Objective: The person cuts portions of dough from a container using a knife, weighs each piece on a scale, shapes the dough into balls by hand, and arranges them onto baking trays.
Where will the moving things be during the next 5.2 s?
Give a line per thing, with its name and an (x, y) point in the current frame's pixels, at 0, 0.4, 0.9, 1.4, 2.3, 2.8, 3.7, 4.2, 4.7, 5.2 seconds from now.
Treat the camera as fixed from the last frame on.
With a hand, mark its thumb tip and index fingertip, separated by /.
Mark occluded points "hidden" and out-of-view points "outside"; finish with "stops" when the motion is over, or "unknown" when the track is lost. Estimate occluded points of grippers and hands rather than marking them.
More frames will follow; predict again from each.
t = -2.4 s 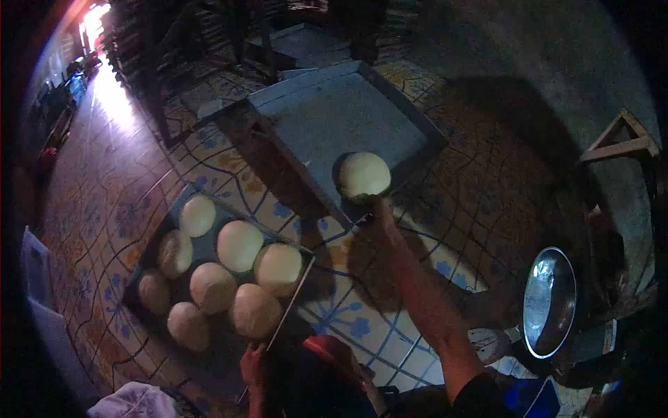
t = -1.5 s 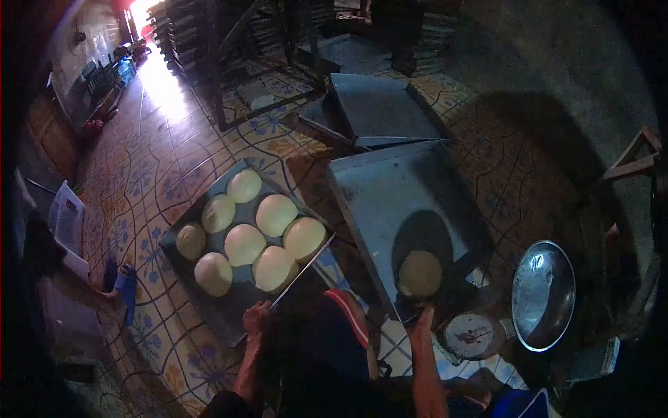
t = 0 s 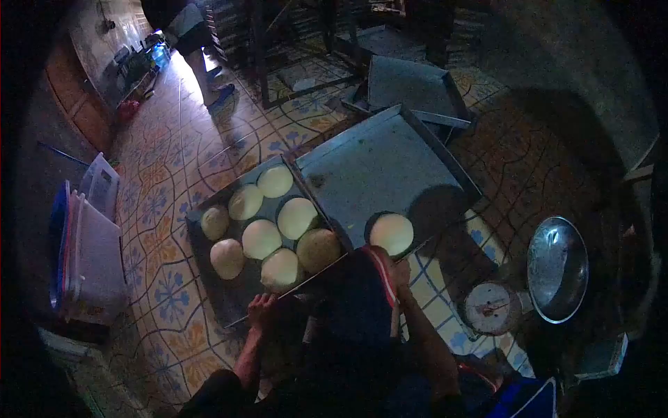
metal baking tray with eight dough balls: (265, 240) (253, 253) (293, 233) stops
large, mostly empty metal baking tray: (384, 186) (366, 196) (365, 191) stops
left hand: (275, 301)/(274, 297) (253, 325)/(250, 318) (333, 256)/(328, 246) (351, 247)/(348, 241) (516, 320)/(518, 305) (530, 252)/(520, 234) (517, 245)/(518, 242) (521, 247)/(523, 240) (544, 329)/(539, 282) outside
right hand: (381, 264)/(381, 264) (380, 283)/(380, 278) (399, 256)/(396, 244) (510, 381)/(519, 371) (528, 409)/(523, 404) (545, 409)/(548, 401) (535, 271)/(541, 245) (548, 269)/(555, 250) (523, 349)/(525, 310) outside/(545, 417)

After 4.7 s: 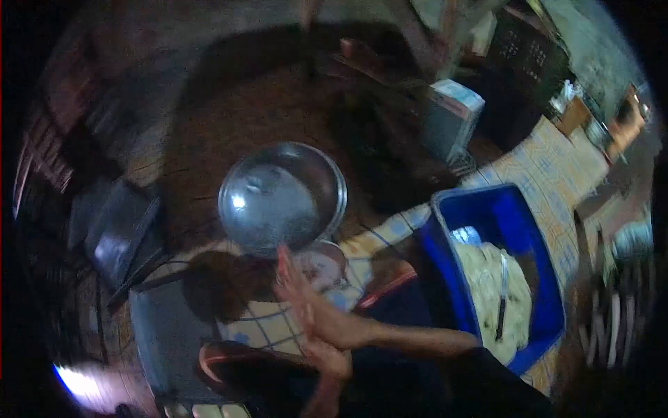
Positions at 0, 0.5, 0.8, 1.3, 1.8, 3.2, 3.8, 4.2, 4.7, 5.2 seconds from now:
dark-handled knife: (503, 295) (503, 295) (503, 295) (511, 290) (533, 276) (472, 280) (466, 274) (486, 281) (502, 279) (477, 311)
portion of pale dough: hidden hidden hidden hidden (430, 257) (445, 136) (284, 205) stops
left hand: (273, 318)/(234, 287) (496, 347)/(486, 313) (491, 322)/(487, 310) (468, 348)/(475, 332) (474, 260)/(452, 228) (498, 138)/(497, 103) (263, 185)/(246, 166) (438, 294)/(442, 285) (467, 301)/(466, 298) (489, 252)/(486, 244)
right hand: (301, 334)/(274, 295) (470, 258)/(476, 232) (509, 300)/(515, 292) (515, 302)/(517, 297) (531, 288)/(532, 279) (482, 300)/(478, 284) (469, 290)/(467, 277) (485, 292)/(488, 280) (501, 289)/(506, 276) (485, 321)/(480, 312)

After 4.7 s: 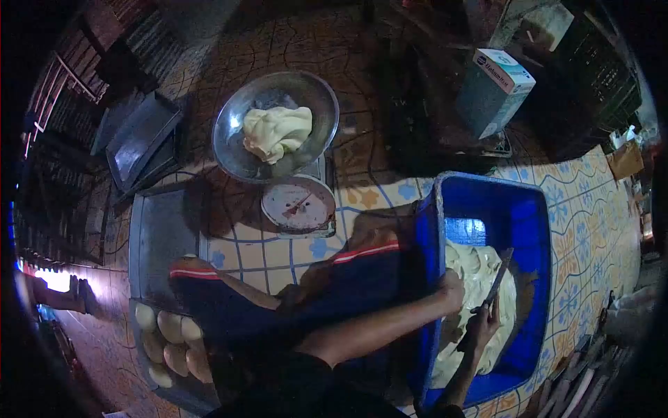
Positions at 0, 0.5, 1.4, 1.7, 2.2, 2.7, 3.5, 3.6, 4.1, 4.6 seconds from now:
dark-handled knife: (493, 293) (451, 316) (492, 288) (492, 293) (483, 294) (469, 283) (455, 333) (461, 337) hidden hidden
portion of pale dough: (277, 133) (277, 133) (277, 133) (277, 133) (277, 133) (277, 133) (277, 133) (277, 133) (277, 133) (272, 117)
left hand: (447, 299)/(448, 296) (482, 258)/(482, 246) (434, 281)/(437, 265) (457, 309)/(456, 309) (457, 308)/(460, 304) (456, 308)/(456, 301) (496, 279)/(491, 259) (500, 268)/(484, 230) (216, 151)/(203, 143) (239, 150)/(232, 141)
right hand: (485, 305)/(497, 292) (452, 332)/(453, 319) (484, 302)/(494, 289) (489, 305)/(497, 294) (478, 304)/(487, 292) (467, 303)/(473, 289) (456, 342)/(457, 329) (462, 338)/(470, 324) (279, 183)/(268, 162) (270, 78)/(268, 84)

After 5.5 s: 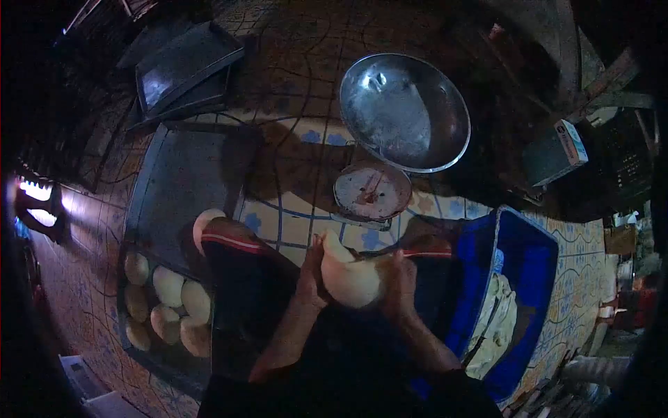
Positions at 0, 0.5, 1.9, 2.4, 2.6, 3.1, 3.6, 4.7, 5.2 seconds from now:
dark-handled knife: (488, 324) (488, 324) hidden hidden hidden hidden hidden (531, 348) (540, 349)
portion of pale dough: (355, 276) (359, 280) (340, 279) (317, 256) (282, 223) (179, 212) (168, 243) stops
left hand: (309, 241)/(334, 234) (323, 239)/(347, 241) (303, 265)/(321, 252) (293, 302)/(261, 216) (244, 238)/(227, 223) (128, 281)/(123, 274) (316, 312)/(284, 266) (537, 305)/(536, 302) (500, 321)/(499, 318)
right hand: (401, 250)/(382, 261) (395, 261)/(381, 252) (352, 247)/(343, 243) (241, 257)/(240, 213) (239, 223)/(248, 183) (131, 205)/(135, 185) (303, 226)/(308, 200) (526, 350)/(531, 345) (534, 352)/(540, 347)

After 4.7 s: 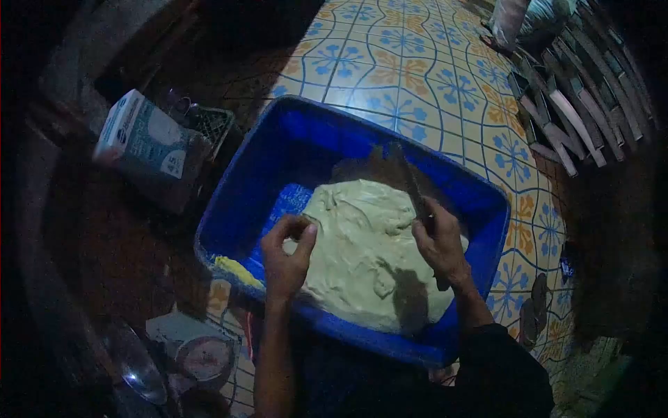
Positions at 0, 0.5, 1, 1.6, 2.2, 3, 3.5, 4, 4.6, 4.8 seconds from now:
dark-handled knife: (420, 209) (437, 175) (379, 232) (333, 267) (281, 303) (293, 296) (301, 290) hidden hidden hidden
portion of pale dough: hidden (373, 197) (354, 248) (306, 285) (85, 341) (133, 366) (133, 366) (134, 364) (123, 378) (223, 409)
left hand: (317, 230)/(313, 228) (380, 201)/(376, 199) (353, 276)/(346, 251) (301, 323)/(284, 287) (93, 366)/(66, 348) outside (220, 406)/(222, 403) (155, 389)/(154, 384) outside/(163, 413) outside
right hand: (418, 223)/(417, 202) (436, 193)/(435, 172) (400, 255)/(386, 224) (336, 276)/(328, 261) (303, 306)/(291, 288) (310, 299)/(304, 279) (321, 296)/(311, 277) (148, 387)/(133, 390) (99, 398)/(92, 393) outside

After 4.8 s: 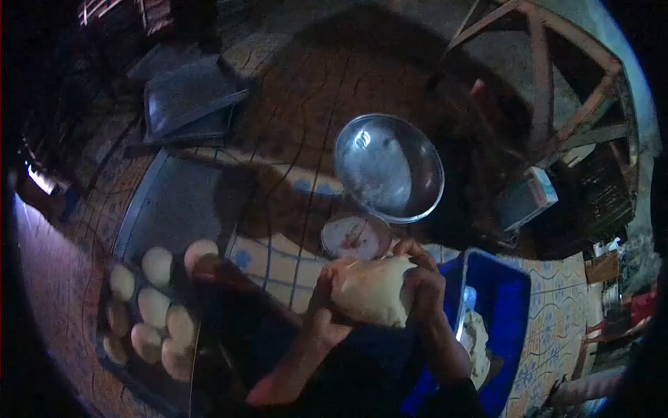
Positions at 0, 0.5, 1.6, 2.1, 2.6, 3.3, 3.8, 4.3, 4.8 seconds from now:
dark-handled knife: hidden (459, 342) (459, 342) (459, 342) (459, 342) (459, 342) (459, 342) (458, 338) (503, 371)
portion of pale dough: (373, 291) (337, 317) (349, 322) (344, 324) (331, 279) (161, 265) (161, 265) hidden hidden
left hand: (323, 273)/(349, 262) (303, 285)/(325, 278) (339, 292)/(339, 297) (324, 295)/(321, 273) (311, 305)/(298, 282) (141, 302)/(140, 283) (380, 356)/(386, 350) (487, 333)/(479, 340) (474, 360)/(500, 344)
right hand: (411, 278)/(400, 250) (388, 284)/(367, 288) (347, 301)/(354, 293) (341, 304)/(342, 298) (292, 269)/(308, 232) (152, 257)/(152, 233) (440, 311)/(446, 297) (453, 357)/(466, 348) (494, 376)/(496, 372)

